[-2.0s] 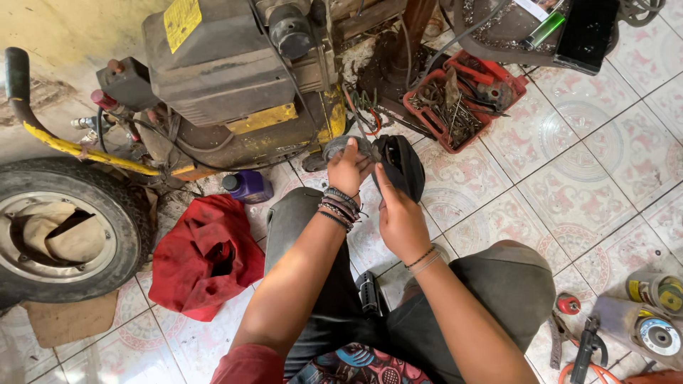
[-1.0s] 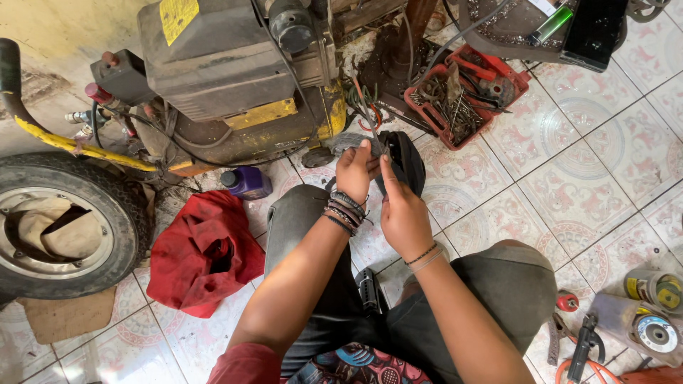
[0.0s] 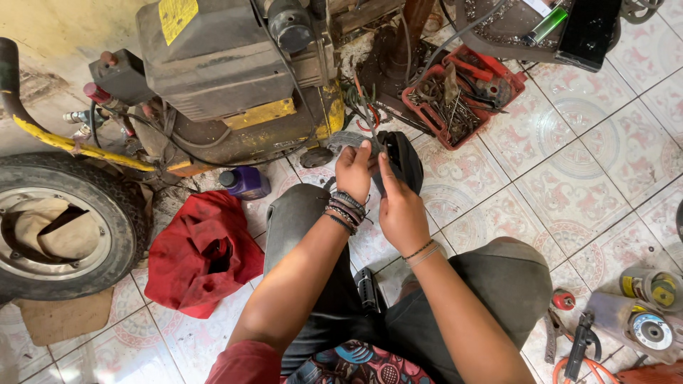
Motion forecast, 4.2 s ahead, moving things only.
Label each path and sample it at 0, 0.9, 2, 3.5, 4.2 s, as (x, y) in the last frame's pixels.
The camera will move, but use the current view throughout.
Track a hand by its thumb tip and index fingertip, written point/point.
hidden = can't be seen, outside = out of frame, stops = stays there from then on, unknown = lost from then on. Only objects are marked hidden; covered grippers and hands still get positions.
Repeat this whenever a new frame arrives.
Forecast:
curved grey brake shoe: (351, 140) (349, 138) (352, 139) (352, 141) (369, 126)
hacksaw blade with orange tip: (369, 117) (366, 121) (371, 116) (372, 121) (384, 95)
left hand: (365, 144)/(368, 157) (359, 141)/(362, 153) (365, 146)/(367, 158) (365, 144)/(368, 158) (380, 127)/(379, 142)
right hand: (390, 197)/(379, 153) (389, 199)/(377, 158) (389, 193)/(379, 151) (391, 197)/(382, 156) (405, 170)/(398, 130)

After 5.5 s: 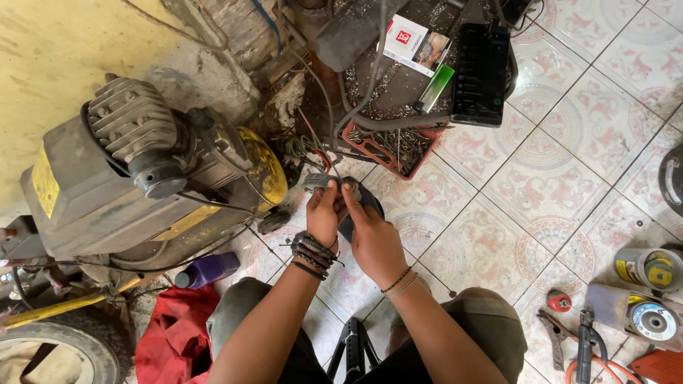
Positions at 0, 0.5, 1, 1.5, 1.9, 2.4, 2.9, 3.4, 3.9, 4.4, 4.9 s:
curved grey brake shoe: (327, 181) (328, 179) (327, 179) (329, 183) (316, 180) (314, 194) (298, 206) (294, 244) (291, 244) (285, 240) (272, 238)
hacksaw blade with orange tip: (326, 153) (328, 146) (329, 144) (329, 142) (322, 144) (320, 157) (302, 173) (290, 230) (284, 245) (270, 244) (256, 241)
left hand: (331, 181)/(335, 202) (336, 180)/(337, 199) (343, 180)/(344, 197) (345, 191)/(344, 171) (332, 196)/(332, 184) (321, 200)/(322, 211) (307, 210)/(307, 218) (309, 248)/(304, 257) (306, 248)/(305, 258) (305, 246)/(303, 251) (285, 240)/(288, 248)
right hand: (359, 222)/(344, 183) (360, 221)/(344, 179) (360, 219)/(345, 176) (363, 216)/(344, 174) (357, 218)/(339, 177) (349, 235)/(337, 196) (340, 241)/(324, 208) (341, 303)/(319, 272) (334, 313)/(307, 279) (325, 307)/(295, 278) (318, 302)/(286, 279)

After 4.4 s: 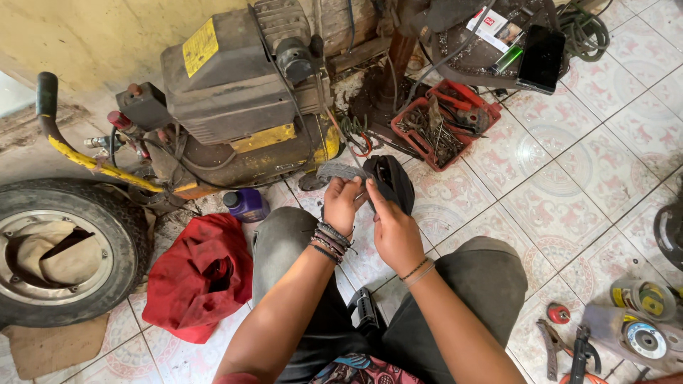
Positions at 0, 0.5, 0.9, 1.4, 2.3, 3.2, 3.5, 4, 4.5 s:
hacksaw blade with orange tip: (349, 148) (338, 143) (343, 150) (348, 142) (346, 146) (347, 148) (338, 154) (338, 149) (335, 147)
left hand: (358, 178)/(355, 184) (344, 168)/(344, 177) (345, 167)/(352, 173) (355, 170)/(359, 178) (353, 168)/(356, 180) (352, 167)/(357, 180) (336, 164)/(341, 177) stops

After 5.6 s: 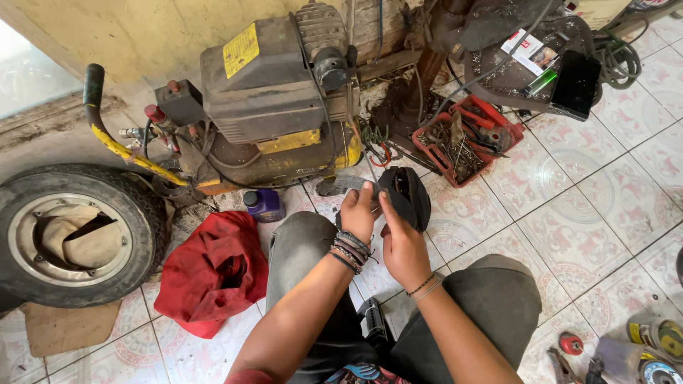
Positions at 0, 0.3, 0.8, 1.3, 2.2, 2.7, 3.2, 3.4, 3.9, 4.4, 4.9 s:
curved grey brake shoe: (355, 183) (352, 184) (354, 184) (350, 182) (354, 183) (354, 182) (354, 183) (350, 180) (356, 183) (350, 175) (394, 196)
hacksaw blade with orange tip: (368, 160) (366, 164) (366, 160) (363, 161) (366, 161) (366, 156) (366, 157) (363, 163) (368, 156) (437, 154) (446, 142)
left hand: (368, 184)/(370, 199) (366, 185)/(368, 200) (369, 187)/(371, 199) (363, 182)/(366, 197) (367, 188)/(370, 198) (368, 186)/(370, 197) (368, 186)/(371, 196) (361, 184)/(363, 193) (370, 189)/(371, 198) (355, 175)/(365, 168) (403, 194)/(406, 205)
right hand: (391, 232)/(378, 191) (393, 234)/(379, 195) (391, 231)/(380, 190) (389, 230)/(375, 192) (391, 232)/(380, 194) (391, 228)/(378, 188) (393, 231)/(380, 191) (391, 237)/(377, 196) (392, 230)/(382, 189) (426, 216)/(441, 184) (424, 201)/(417, 195)

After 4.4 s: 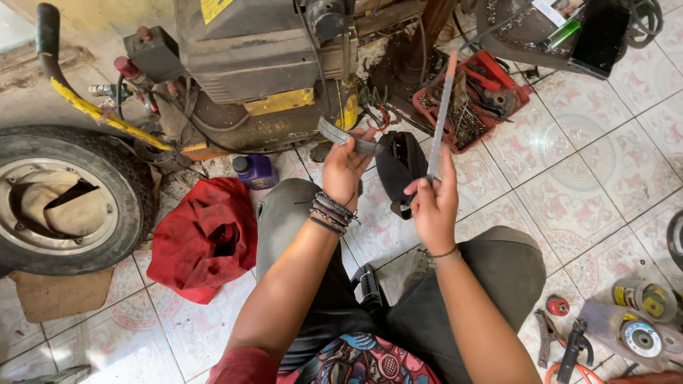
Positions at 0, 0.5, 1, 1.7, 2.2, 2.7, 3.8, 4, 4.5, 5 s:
curved grey brake shoe: (346, 139) (393, 161) (407, 191) (397, 163) (411, 156) (403, 167) (389, 145) stops
hacksaw blade with orange tip: (442, 115) (452, 101) (403, 114) (399, 124) (427, 95) (377, 116) (364, 129) stops
left hand: (351, 139)/(362, 131) (403, 160)/(405, 171) (409, 202)/(413, 184) (380, 149)/(371, 146) (391, 141)/(400, 143) (387, 173)/(398, 166) (372, 151)/(373, 161) stops
right hand: (427, 183)/(445, 149) (425, 167)/(418, 161) (417, 176)/(412, 172) (398, 179)/(406, 166) (420, 173)/(423, 157) (419, 177)/(418, 149) (430, 175)/(408, 154) stops

